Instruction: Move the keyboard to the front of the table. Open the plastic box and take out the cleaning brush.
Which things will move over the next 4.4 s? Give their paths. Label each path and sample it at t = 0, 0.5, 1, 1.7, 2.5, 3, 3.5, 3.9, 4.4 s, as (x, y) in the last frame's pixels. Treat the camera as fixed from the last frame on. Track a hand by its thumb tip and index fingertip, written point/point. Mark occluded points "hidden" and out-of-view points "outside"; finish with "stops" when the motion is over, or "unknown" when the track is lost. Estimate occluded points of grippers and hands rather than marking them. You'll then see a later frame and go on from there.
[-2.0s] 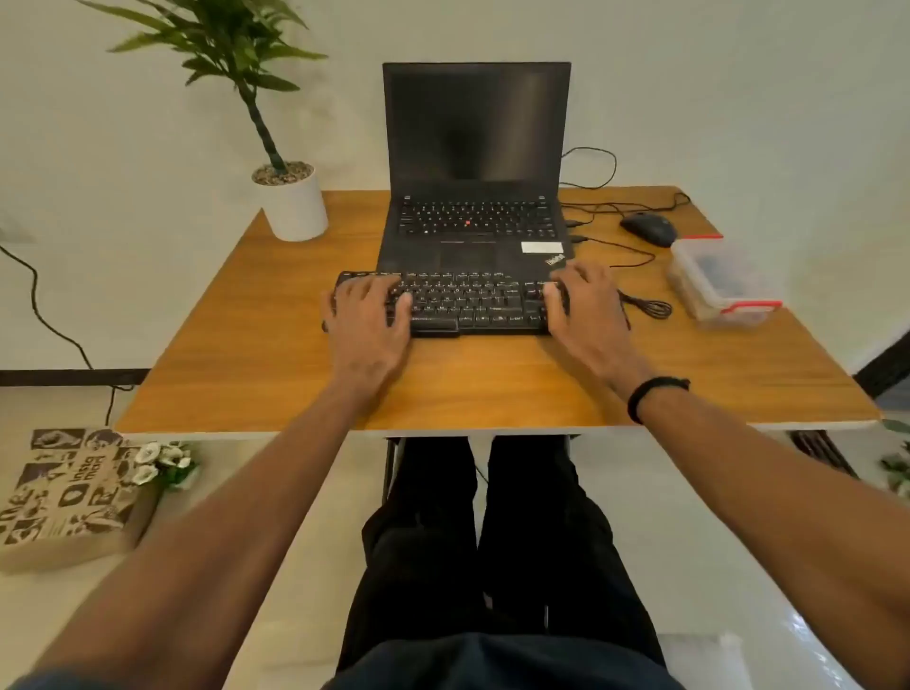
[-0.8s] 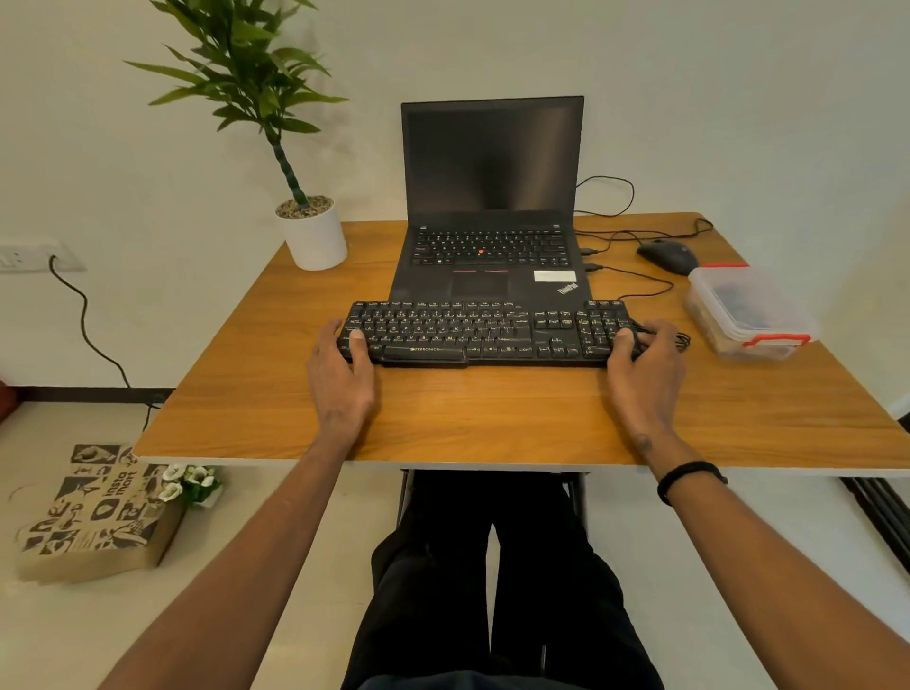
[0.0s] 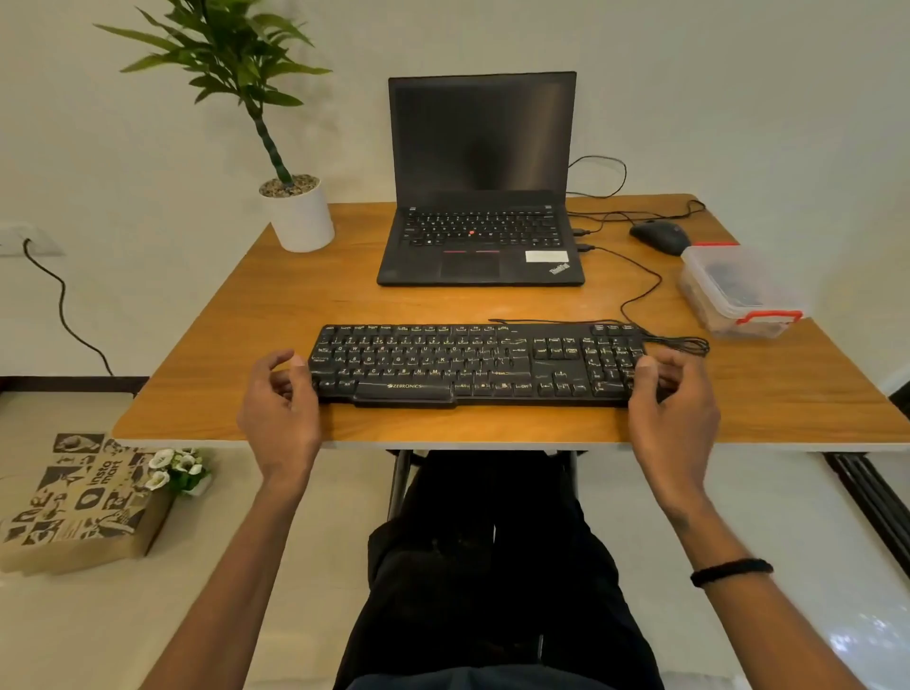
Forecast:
clear plastic box with red latches: (737, 297) (737, 297) (737, 297) (737, 297) (754, 339) (762, 350) (767, 345) (751, 347) (751, 347)
clear plastic lid: (742, 280) (742, 280) (742, 280) (742, 280) (767, 326) (774, 338) (779, 332) (782, 242) (684, 263)
left hand: (295, 358)/(291, 350) (306, 355)/(295, 347) (427, 313)/(408, 293) (693, 260)/(693, 243) (736, 267)/(705, 289) (725, 272)/(716, 294) (733, 270)/(714, 297) (710, 193)/(694, 235) (648, 250)/(637, 255)
right hand: (651, 359)/(658, 352) (642, 360)/(649, 356) (656, 347)/(667, 338) (783, 285)/(781, 318) (815, 352)/(812, 363) (823, 381)/(820, 386) (838, 371)/(842, 371) (878, 258)/(852, 273) (755, 225)/(741, 263)

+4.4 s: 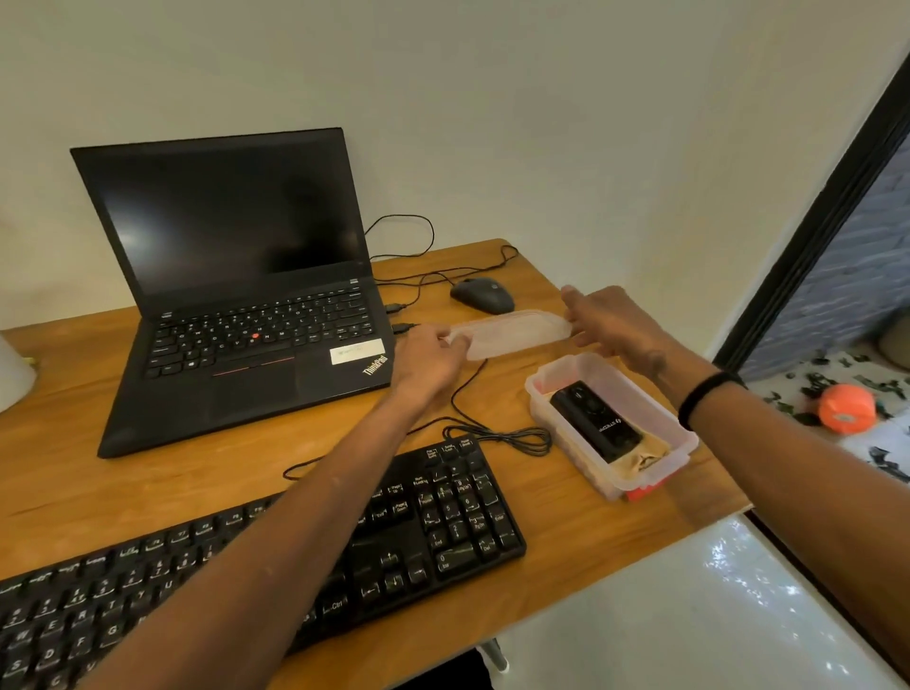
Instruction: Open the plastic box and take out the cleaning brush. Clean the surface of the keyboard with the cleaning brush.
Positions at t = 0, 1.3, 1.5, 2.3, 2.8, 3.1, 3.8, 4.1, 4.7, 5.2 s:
clear plastic lid: (509, 333) (476, 355) stops
black cleaning brush: (596, 420) (582, 366) (504, 365) (247, 627) (251, 653) (253, 658) (312, 621) (443, 481) (413, 441) (440, 427)
left hand: (466, 328)/(459, 331) (501, 363)/(500, 399) (471, 372)/(485, 370) (230, 622)/(225, 567) (219, 658)/(186, 584) (219, 664)/(184, 589) (313, 641)/(273, 562) (412, 636)/(365, 553) (397, 621)/(371, 560) (397, 622)/(371, 561)
right hand: (565, 284)/(563, 323) (564, 388)/(598, 353) (487, 386)/(518, 345) (277, 653)/(289, 562) (284, 659)/(291, 581) (284, 653)/(287, 586) (350, 594)/(349, 535) (463, 469)/(492, 409) (413, 440)/(429, 380) (436, 428)/(447, 358)

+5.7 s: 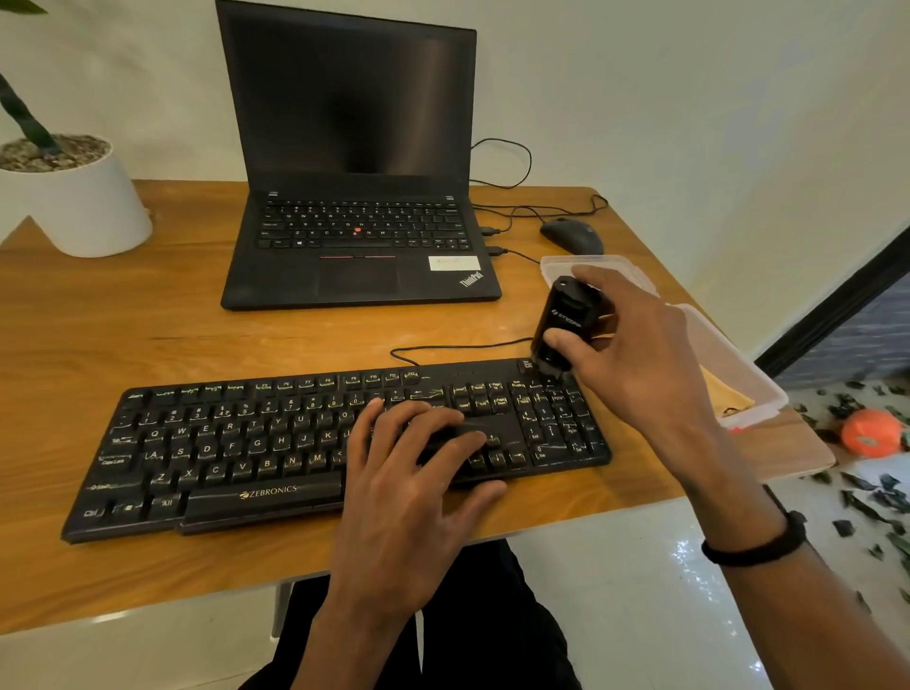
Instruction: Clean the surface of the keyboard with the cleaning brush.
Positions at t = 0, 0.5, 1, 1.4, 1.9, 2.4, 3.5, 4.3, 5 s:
black cleaning brush: (566, 326) (545, 333) (547, 334) (560, 333) (538, 354) (543, 360) (582, 350) (600, 361) (581, 346)
right hand: (551, 327)/(579, 258) (537, 340)/(545, 272) (539, 335)/(554, 265) (552, 344)/(556, 278) (537, 364)/(533, 299) (543, 380)/(545, 330) (585, 370)/(581, 329) (588, 357)/(603, 327) (565, 340)/(584, 312)

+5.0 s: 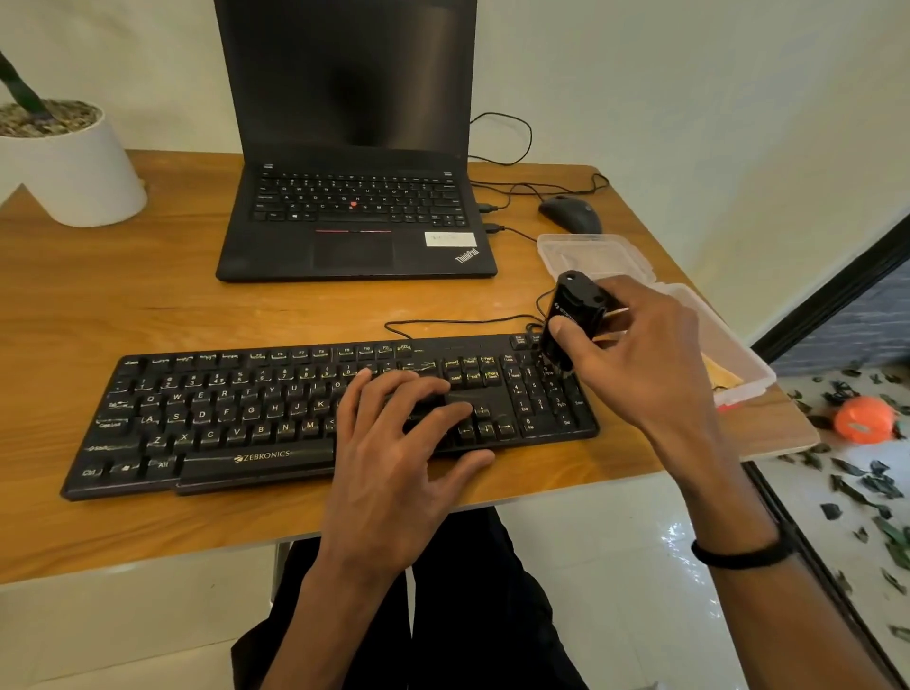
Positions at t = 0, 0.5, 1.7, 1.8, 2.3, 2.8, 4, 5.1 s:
black cleaning brush: (572, 320) (569, 330) (570, 371) (561, 355) (557, 375) (528, 316) (527, 345) (470, 355)
left hand: (486, 459)/(462, 408) (487, 456)/(461, 407) (486, 453)/(459, 404) (485, 455)/(458, 405) (485, 455)/(459, 405) (485, 453)/(458, 404) (468, 455)/(398, 335) (455, 451)/(375, 338)
right hand: (556, 313)/(576, 286) (555, 315)/(570, 295) (551, 339)/(562, 335) (545, 325)/(558, 319) (535, 337)/(548, 340) (518, 307)/(527, 295) (514, 344)/(517, 318) (460, 371)/(446, 333)

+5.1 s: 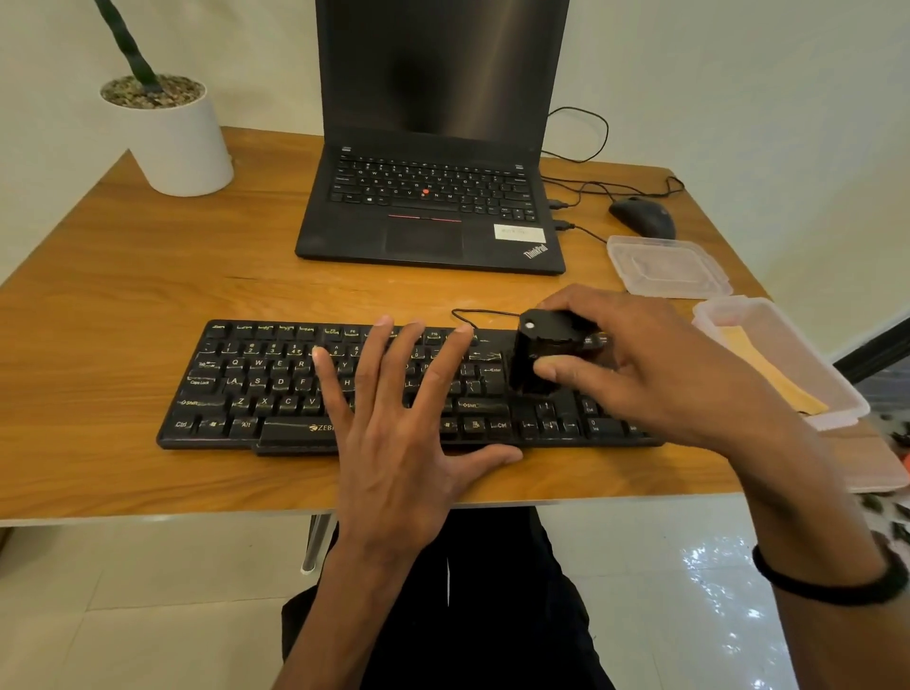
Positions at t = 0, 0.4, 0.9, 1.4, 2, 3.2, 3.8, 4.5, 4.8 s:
black cleaning brush: (550, 351) (572, 355) (588, 370) (585, 385) (593, 353) (557, 333) (544, 326) (544, 317) (537, 330)
right hand: (540, 366)/(526, 327) (569, 368)/(560, 328) (580, 373)/(589, 345) (578, 383)/(583, 361) (587, 362)/(596, 324) (555, 320)/(568, 304) (542, 311)/(552, 292) (533, 304)/(538, 277) (522, 310)/(527, 302)

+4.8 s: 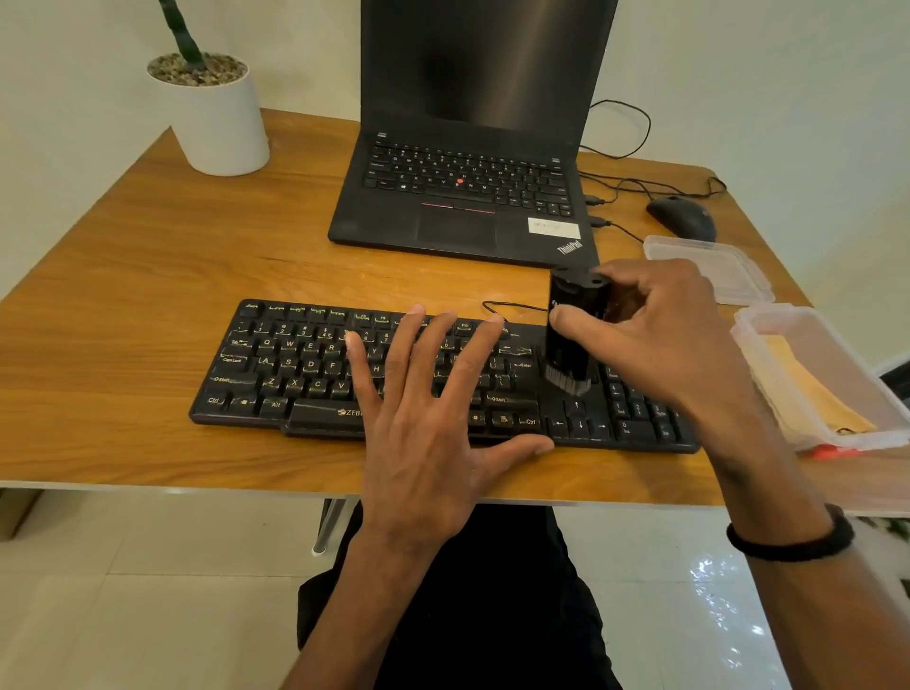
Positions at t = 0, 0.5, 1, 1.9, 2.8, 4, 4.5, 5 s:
black cleaning brush: (574, 327) (561, 309) (571, 308) (618, 309) (531, 337) (518, 341) (491, 347) (502, 285)
left hand: (553, 434)/(483, 315) (555, 436)/(483, 316) (554, 435)/(483, 316) (553, 437)/(483, 316) (455, 437)/(361, 318) stops
right hand: (561, 306)/(565, 298) (545, 280)/(560, 282) (552, 279)/(569, 281) (612, 276)/(625, 285) (537, 350)/(533, 318) (524, 344)/(522, 305) (496, 336)/(497, 306) (503, 278)/(515, 243)

